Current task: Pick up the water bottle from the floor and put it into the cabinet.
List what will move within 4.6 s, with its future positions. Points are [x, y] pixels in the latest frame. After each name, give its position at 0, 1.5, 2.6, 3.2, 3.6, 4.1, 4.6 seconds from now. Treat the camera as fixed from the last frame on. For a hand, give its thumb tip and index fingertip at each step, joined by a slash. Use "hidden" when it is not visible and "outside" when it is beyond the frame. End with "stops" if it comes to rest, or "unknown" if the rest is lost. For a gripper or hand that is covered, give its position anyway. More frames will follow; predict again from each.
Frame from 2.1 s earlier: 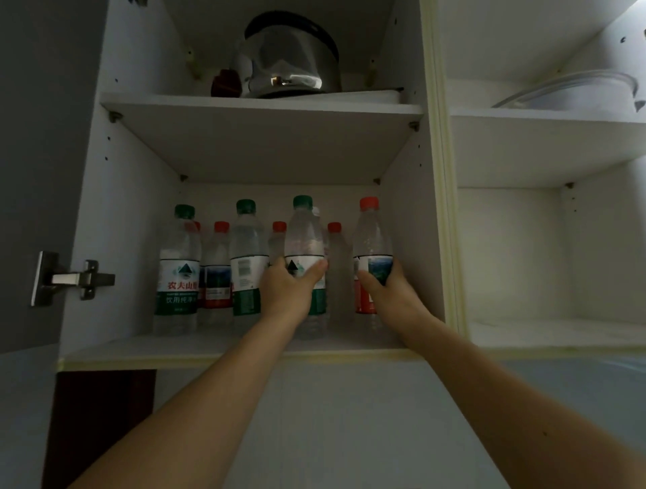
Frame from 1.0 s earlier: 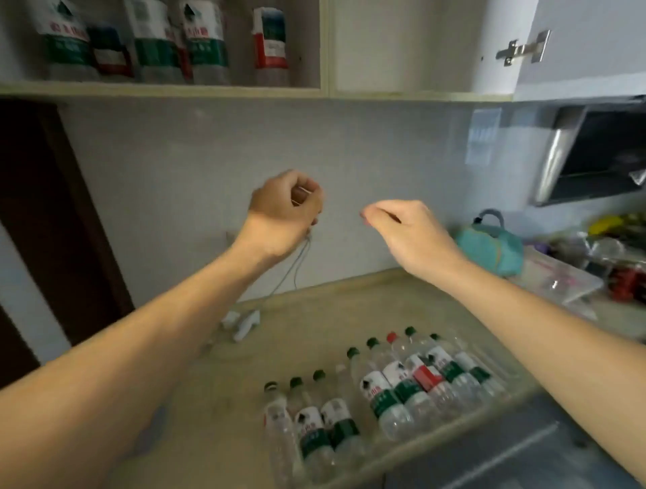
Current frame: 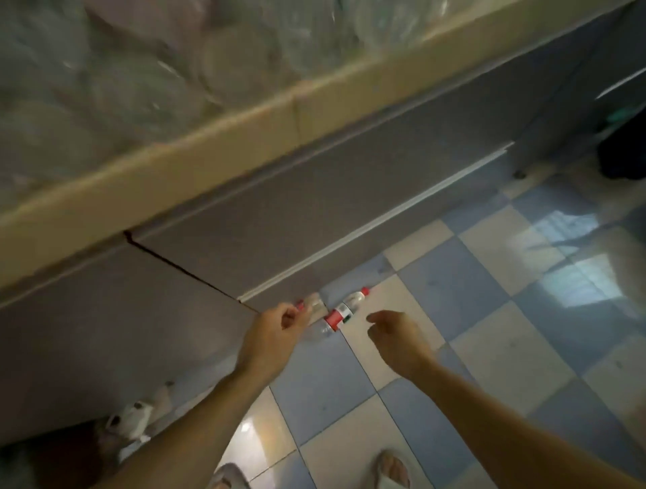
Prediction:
red-capped water bottle: [308, 307] [308, 307] [321, 336] [326, 344] [319, 358] [286, 339] hidden
red-capped water bottle: [343, 313] [343, 313] [359, 329] [362, 333] [365, 358] [348, 346] hidden
left hand: [309, 305]/[302, 328] [325, 322]/[314, 306] [335, 338]/[316, 325] [341, 350]/[326, 332] [333, 368]/[319, 348] [308, 360]/[290, 333] unknown
right hand: [378, 325]/[366, 316] [362, 333]/[373, 336] [352, 339]/[365, 316] [355, 343]/[363, 324] [357, 368]/[367, 349] [336, 362]/[347, 328] unknown

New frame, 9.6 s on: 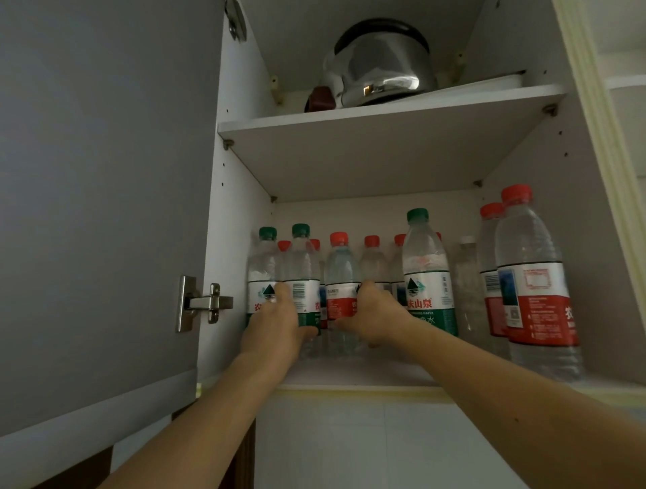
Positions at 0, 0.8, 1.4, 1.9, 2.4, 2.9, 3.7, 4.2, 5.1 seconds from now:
green-capped water bottle: [428, 287] [428, 287] [428, 287] [425, 286] [385, 285] [379, 289] stops
red-capped water bottle: [493, 282] [493, 282] [493, 282] [493, 282] [493, 282] [493, 282] [493, 282] [493, 282] [512, 278]
red-capped water bottle: [534, 283] [534, 283] [534, 283] [534, 283] [534, 283] [534, 283] [534, 283] [534, 283] [480, 285]
white-capped clear bottle: hidden hidden hidden hidden [422, 280] [421, 283] [412, 283] [412, 284] [411, 272]
left hand: [317, 329]/[292, 294] [303, 331]/[288, 293] [310, 301]/[299, 287] [465, 311]/[432, 286] [420, 317]/[372, 252] [402, 321]/[368, 239] [391, 321]/[366, 253] [389, 312]/[374, 262] [516, 294]/[477, 263]
right hand: [331, 320]/[353, 295] [329, 321]/[349, 298] [355, 297]/[357, 290] [455, 317]/[445, 282] [420, 313]/[429, 252] [410, 308]/[442, 250] [400, 315]/[428, 247] [404, 312]/[420, 261] [529, 305]/[532, 270]

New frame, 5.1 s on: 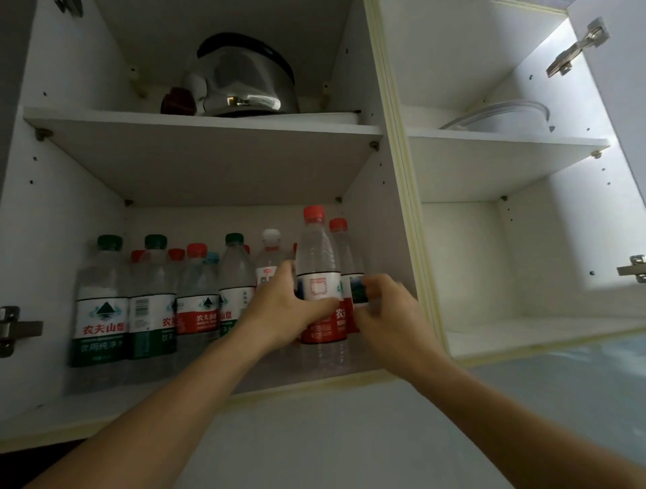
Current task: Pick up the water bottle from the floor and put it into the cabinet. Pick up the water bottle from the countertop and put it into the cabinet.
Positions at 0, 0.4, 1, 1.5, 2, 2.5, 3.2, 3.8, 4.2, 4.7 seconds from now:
red-capped water bottle: [319, 289] [284, 294] [315, 289] stops
left hand: [340, 296]/[315, 270] [304, 303]/[285, 277] [332, 305]/[315, 279] [333, 346]/[322, 249] [327, 339]/[321, 267] [330, 346]/[320, 270] [303, 332]/[318, 279] [293, 328]/[315, 280] [310, 317]/[304, 278] [490, 435]/[468, 418]
right hand: [352, 304]/[358, 275] [326, 318]/[359, 251] [352, 336]/[356, 258] [360, 326]/[343, 247] [345, 325]/[332, 270] [347, 328]/[339, 260] [349, 325]/[339, 270] [348, 317]/[342, 267] [354, 324]/[346, 293] outside/[504, 488]

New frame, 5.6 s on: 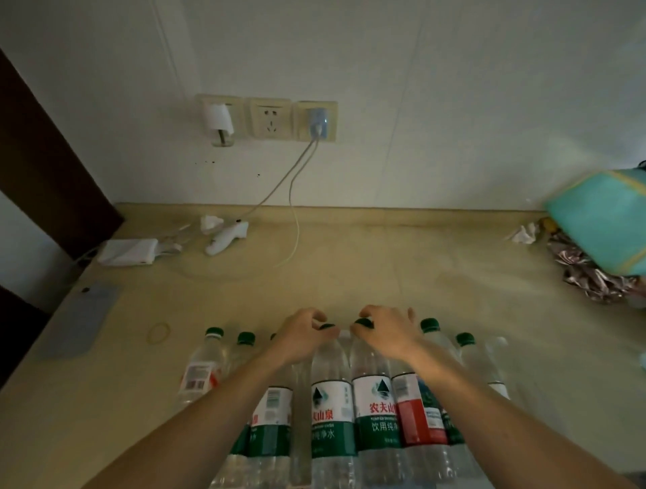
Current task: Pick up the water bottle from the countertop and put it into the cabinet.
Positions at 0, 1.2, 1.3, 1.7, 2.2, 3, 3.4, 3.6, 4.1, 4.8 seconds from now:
green-capped water bottle: [332, 401] [330, 267] [328, 268] [327, 271] [320, 270] [314, 142] hidden hidden hidden hidden
green-capped water bottle: [374, 398] [370, 265] [370, 268] [372, 272] [364, 271] [426, 182] hidden hidden hidden hidden
left hand: [340, 326]/[327, 317] [334, 245]/[329, 228] [332, 247]/[327, 229] [333, 253]/[325, 231] [336, 290]/[314, 271] [343, 192]/[302, 132] unknown
right hand: [352, 322]/[360, 318] [360, 240]/[364, 224] [361, 244]/[364, 226] [360, 260]/[368, 244] [353, 300]/[354, 267] [380, 226]/[395, 177] unknown

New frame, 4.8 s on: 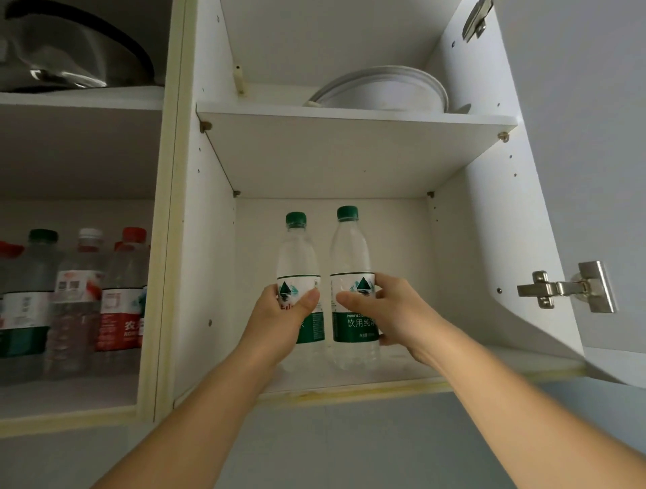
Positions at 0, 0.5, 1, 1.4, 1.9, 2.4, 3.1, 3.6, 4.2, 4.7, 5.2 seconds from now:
green-capped water bottle: [300, 290] [297, 289] [273, 370] [273, 370] [273, 370] [273, 370] [273, 370] [273, 370] [273, 370] [273, 370] hidden
red-capped water bottle: hidden hidden hidden hidden hidden hidden outside outside outside outside [135, 311]
green-capped water bottle: hidden hidden hidden hidden hidden hidden outside outside outside outside [433, 293]
left hand: [313, 285]/[301, 286] [310, 305]/[288, 286] outside outside outside outside outside outside outside outside [264, 289]/[244, 262]
right hand: [337, 291]/[343, 287] [344, 312]/[358, 287] outside outside unknown

